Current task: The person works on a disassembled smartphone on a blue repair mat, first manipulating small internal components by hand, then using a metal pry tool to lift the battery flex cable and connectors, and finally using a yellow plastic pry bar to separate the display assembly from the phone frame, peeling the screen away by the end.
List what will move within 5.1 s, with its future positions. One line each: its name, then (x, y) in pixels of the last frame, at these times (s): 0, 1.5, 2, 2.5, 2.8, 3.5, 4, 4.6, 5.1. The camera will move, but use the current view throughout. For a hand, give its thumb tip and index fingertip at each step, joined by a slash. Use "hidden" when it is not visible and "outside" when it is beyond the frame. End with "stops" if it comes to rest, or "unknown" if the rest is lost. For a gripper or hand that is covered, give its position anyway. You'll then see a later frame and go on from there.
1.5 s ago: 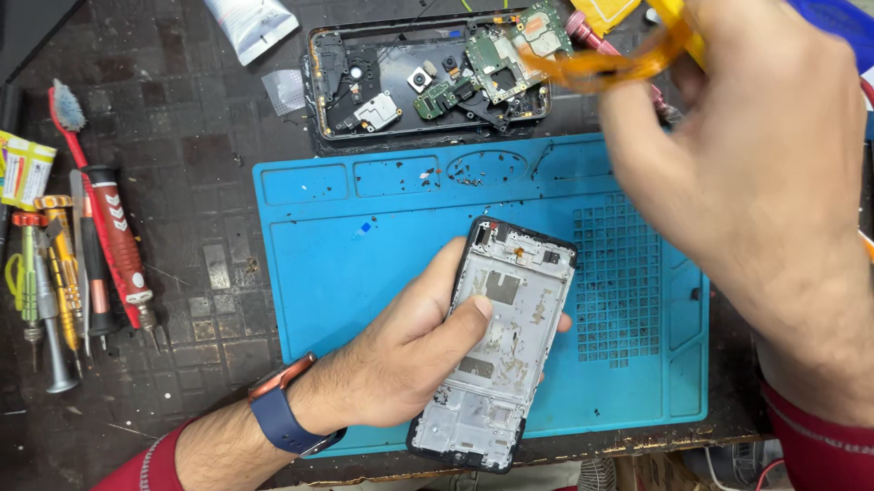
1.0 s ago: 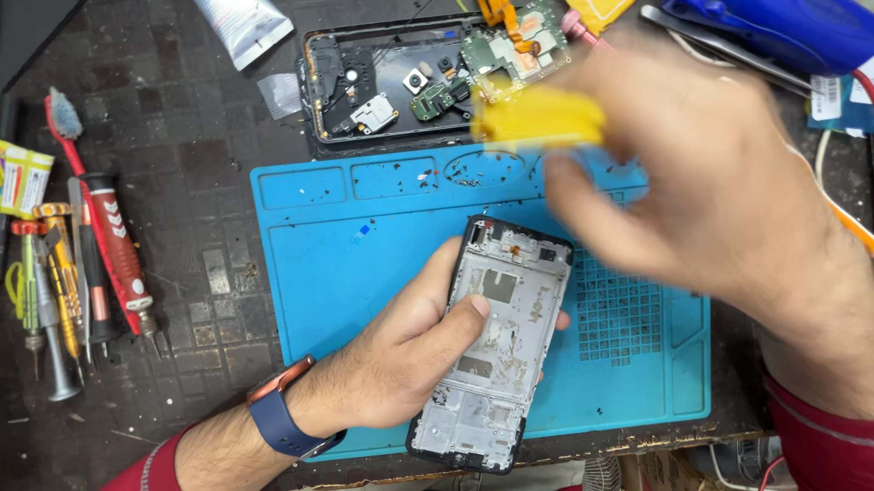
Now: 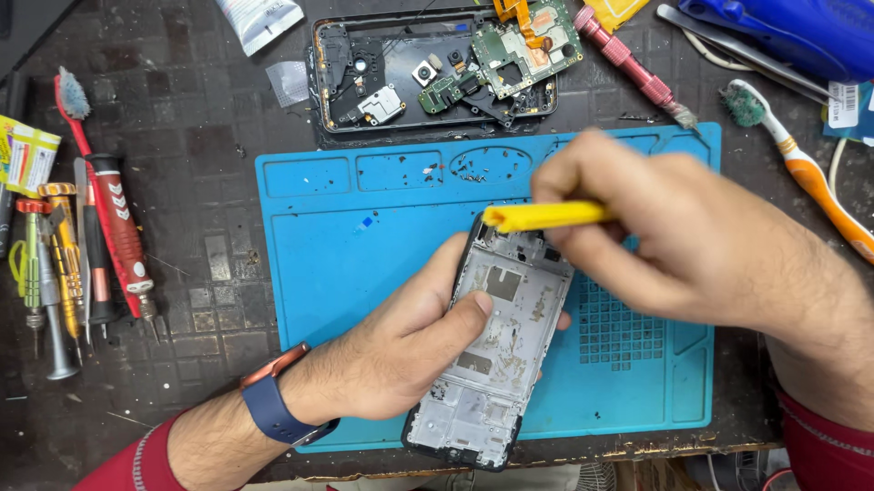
smartphone display assembly with frame: (489, 341) (489, 360) (499, 366) (496, 371) (495, 372) (496, 369) (474, 339) (427, 235) (397, 236)
yellow utility knife: (553, 215) (536, 222) (538, 201) (537, 204) (538, 204) (534, 221) (632, 285) (689, 218) (494, 355)
left hand: (485, 290)/(525, 244) (486, 337)/(533, 280) (486, 339)/(542, 288) (479, 346)/(536, 298) (474, 345)/(533, 296) (477, 342)/(535, 300) (459, 303)/(498, 226) (311, 209)/(414, 216) (238, 260)/(333, 141)
right hand: (560, 232)/(552, 201) (507, 270)/(498, 237) (516, 256)/(533, 263) (517, 254)/(533, 266) (518, 255)/(533, 266) (522, 294)/(521, 273) (562, 278)/(581, 212) (581, 236)/(581, 230) (480, 305)/(508, 286)

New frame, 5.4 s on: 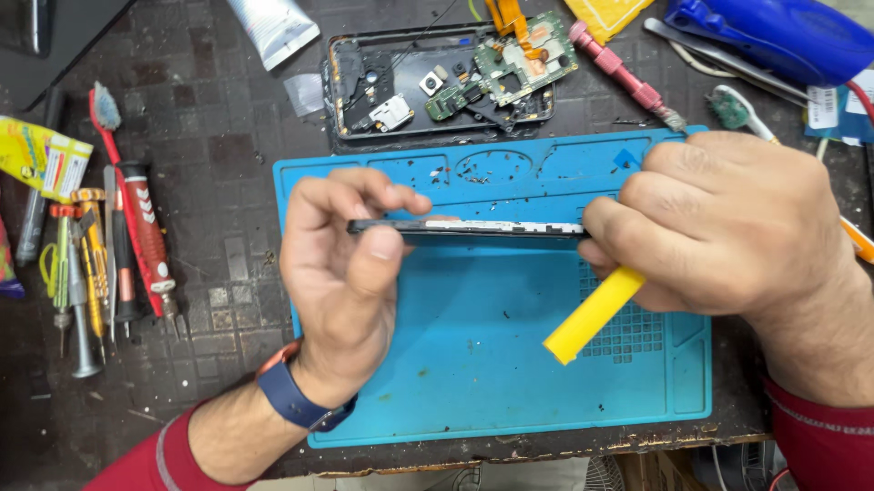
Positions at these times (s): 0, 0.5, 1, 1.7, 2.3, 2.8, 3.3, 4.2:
smartphone display assembly with frame: (485, 229) (543, 264) (530, 261) (526, 257) (501, 260) (529, 267) (491, 275) (509, 261)
yellow utility knife: (598, 312) (807, 193) (701, 252) (691, 272) (688, 339) (684, 317) (683, 309) (669, 393)
left hand: (383, 242)/(362, 220) (477, 289)/(450, 264) (493, 284)/(457, 255) (495, 282)/(459, 253) (489, 283)/(462, 252) (489, 288)/(466, 259) (486, 295)/(470, 266) (462, 287)/(466, 259)
right hand: (578, 248)/(610, 221) (751, 234)/(692, 201) (596, 259)/(616, 218) (600, 273)/(615, 239) (571, 322)/(594, 291) (575, 293)/(589, 279) (585, 317)/(592, 283) (562, 352)/(584, 323)

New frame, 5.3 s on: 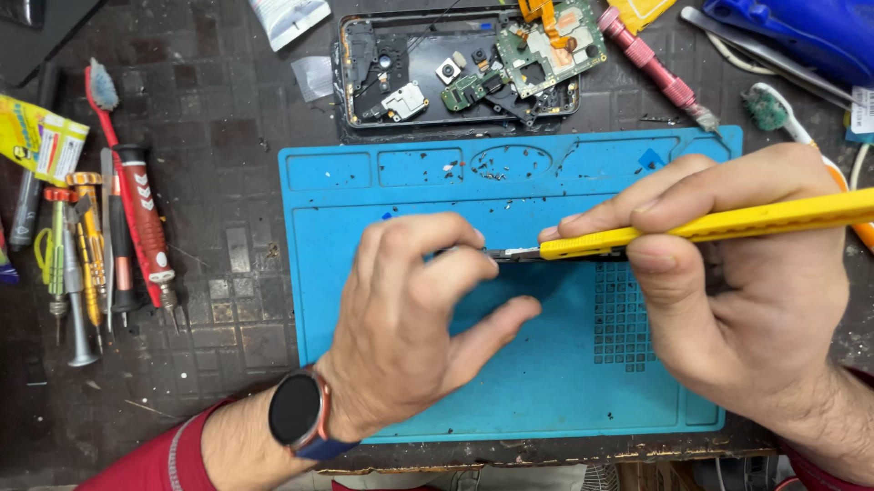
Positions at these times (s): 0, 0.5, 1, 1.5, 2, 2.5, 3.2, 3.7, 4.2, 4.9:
yellow utility knife: (717, 226) (709, 294) (718, 332) (717, 344) (710, 333) (710, 367) (608, 348) (604, 338) (746, 396) (723, 314)
left hand: (520, 302)/(486, 256) (511, 277)/(494, 248) (504, 266)/(486, 253) (497, 267)/(482, 255) (493, 273)/(487, 260) (498, 276)/(489, 258) (495, 268)/(485, 253) (497, 267)/(484, 255) (498, 270)/(488, 258) (514, 273)/(472, 256)
right hand: (637, 247)/(673, 202) (632, 280)/(646, 250) (660, 317)/(594, 263) (632, 325)/(591, 274) (613, 310)/(640, 289) (604, 328)/(629, 320) (602, 367)/(629, 345) (593, 362)/(610, 334) (644, 331)/(583, 282) (650, 295)/(684, 291)

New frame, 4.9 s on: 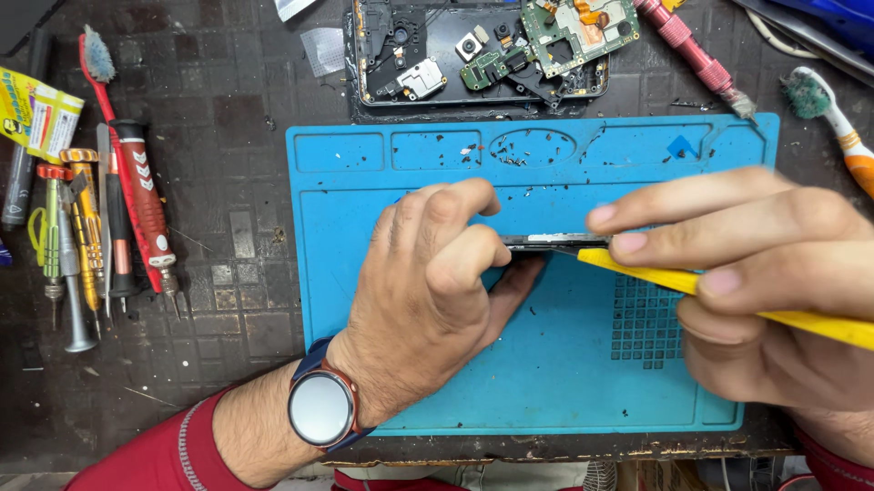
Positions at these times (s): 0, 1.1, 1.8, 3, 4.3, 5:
smartphone display assembly with frame: (560, 241) (546, 251) (556, 248) (590, 224) (510, 302) (504, 303)
yellow utility knife: (758, 311) (723, 292) (716, 315) (792, 174) (758, 232) (773, 232)
left hand: (528, 263)/(489, 244) (529, 282)/(493, 224) (510, 257)/(485, 244) (520, 249)/(483, 213) (515, 258)/(493, 200) (522, 250)/(526, 217)
right hand: (676, 289)/(718, 285) (723, 317)/(742, 240) (663, 342)/(673, 278) outside/(760, 165) (712, 233)/(755, 195) (750, 261)/(788, 206)

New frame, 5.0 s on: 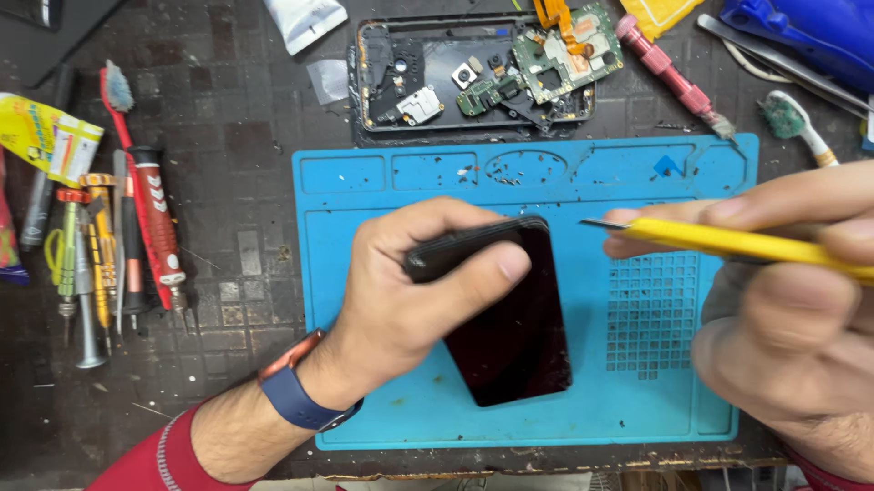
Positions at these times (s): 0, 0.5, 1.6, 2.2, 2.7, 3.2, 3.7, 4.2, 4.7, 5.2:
smartphone display assembly with frame: (501, 316) (508, 328) (498, 334) (494, 347) (497, 352) (499, 353) (497, 345) (491, 342) (490, 346) (493, 349)
yellow utility knife: (751, 247) (790, 268) (739, 354) (765, 328) (753, 264) (726, 262) (727, 263) (708, 267) (699, 269) (708, 277)
left hand: (517, 265)/(521, 234) (463, 226)/(578, 270) (443, 204)/(566, 272) (455, 221)/(561, 284) (450, 222)/(558, 291) (417, 208)/(569, 298) (435, 212)/(552, 245) (449, 240)/(555, 257) (444, 245)/(548, 255) (444, 255)/(543, 261)
right hand: (730, 275)/(765, 223) (783, 301)/(798, 244) (664, 322)/(691, 311) (697, 305)/(733, 280) (696, 265)/(708, 256) (673, 271)/(689, 267) (668, 269)/(685, 259) (661, 273)/(623, 262) (653, 272)/(611, 264) (652, 282)/(613, 277)

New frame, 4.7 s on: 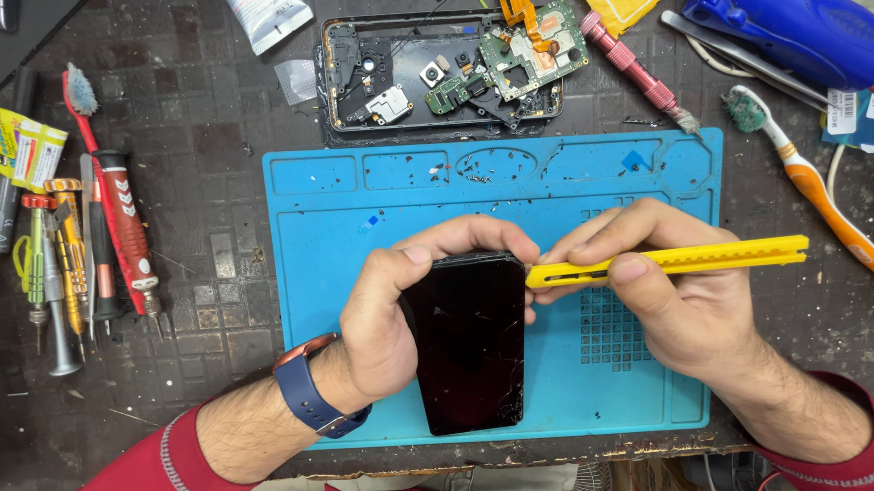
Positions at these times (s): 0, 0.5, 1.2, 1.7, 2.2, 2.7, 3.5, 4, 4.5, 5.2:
smartphone display assembly with frame: (467, 342) (470, 346) (469, 331) (496, 290) (467, 294) (481, 344) (489, 354) (483, 369) (479, 372) (483, 377)
yellow utility knife: (669, 262) (677, 270) (679, 298) (689, 394) (560, 412) (622, 439) (637, 443) (583, 423) (611, 441) (560, 471)
left hand: (419, 243)/(524, 251) (419, 253)/(519, 257) (385, 231)/(492, 231) (510, 297)/(431, 155) (496, 312)/(414, 176) (510, 281)/(467, 233) (523, 280)/(479, 249) (500, 308)/(474, 262) (480, 310)/(498, 262) (491, 304)/(484, 258)
right hand: (625, 266)/(586, 259) (623, 276)/(588, 271) (619, 309)/(600, 300) (633, 392)/(646, 357) (529, 390)/(530, 402) (560, 400)/(580, 388) (589, 429)/(601, 414) (581, 451)/(593, 432) (571, 434)/(589, 420) outside/(573, 472)

